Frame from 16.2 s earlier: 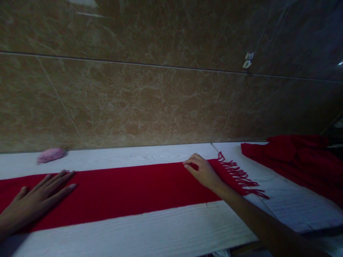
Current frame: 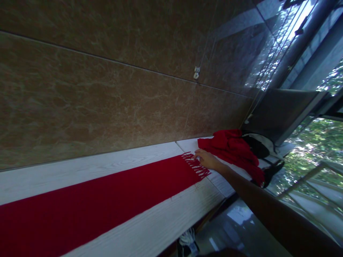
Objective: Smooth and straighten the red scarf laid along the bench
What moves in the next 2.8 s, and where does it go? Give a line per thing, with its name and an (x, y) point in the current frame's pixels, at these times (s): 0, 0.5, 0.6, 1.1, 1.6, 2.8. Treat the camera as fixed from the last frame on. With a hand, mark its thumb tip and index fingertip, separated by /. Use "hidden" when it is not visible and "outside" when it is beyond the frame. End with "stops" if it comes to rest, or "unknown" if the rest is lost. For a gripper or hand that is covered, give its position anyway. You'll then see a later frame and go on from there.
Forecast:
long red fringed scarf: (96, 205) (98, 204) (99, 205) (32, 233) (48, 227) (68, 219)
right hand: (201, 160)/(193, 160) (199, 157)/(195, 153) (197, 158)/(192, 152) (167, 168)/(164, 159) (170, 171)/(166, 162) (174, 160)/(170, 157)

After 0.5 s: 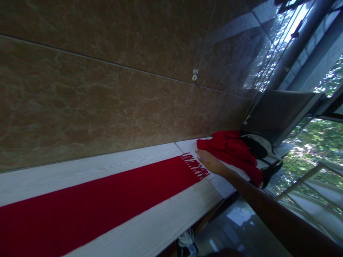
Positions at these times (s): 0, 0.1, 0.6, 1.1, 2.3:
long red fringed scarf: (96, 206) (97, 206) (30, 234) (46, 228) (67, 221)
right hand: (198, 158)/(193, 153) (195, 159)/(191, 152) (166, 169)/(163, 160) (169, 172)/(164, 162) (173, 161)/(169, 158)

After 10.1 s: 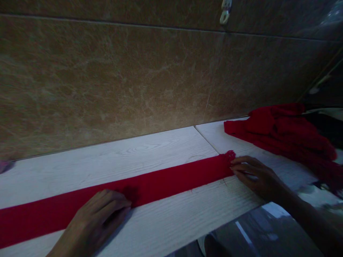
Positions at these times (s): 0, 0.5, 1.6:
long red fringed scarf: (105, 198) (100, 196) (96, 203)
left hand: (127, 213)/(130, 207) (128, 212)/(132, 211) (165, 199)/(167, 170)
right hand: (236, 171)/(232, 171) (237, 174)/(234, 175) (176, 186)/(172, 164)

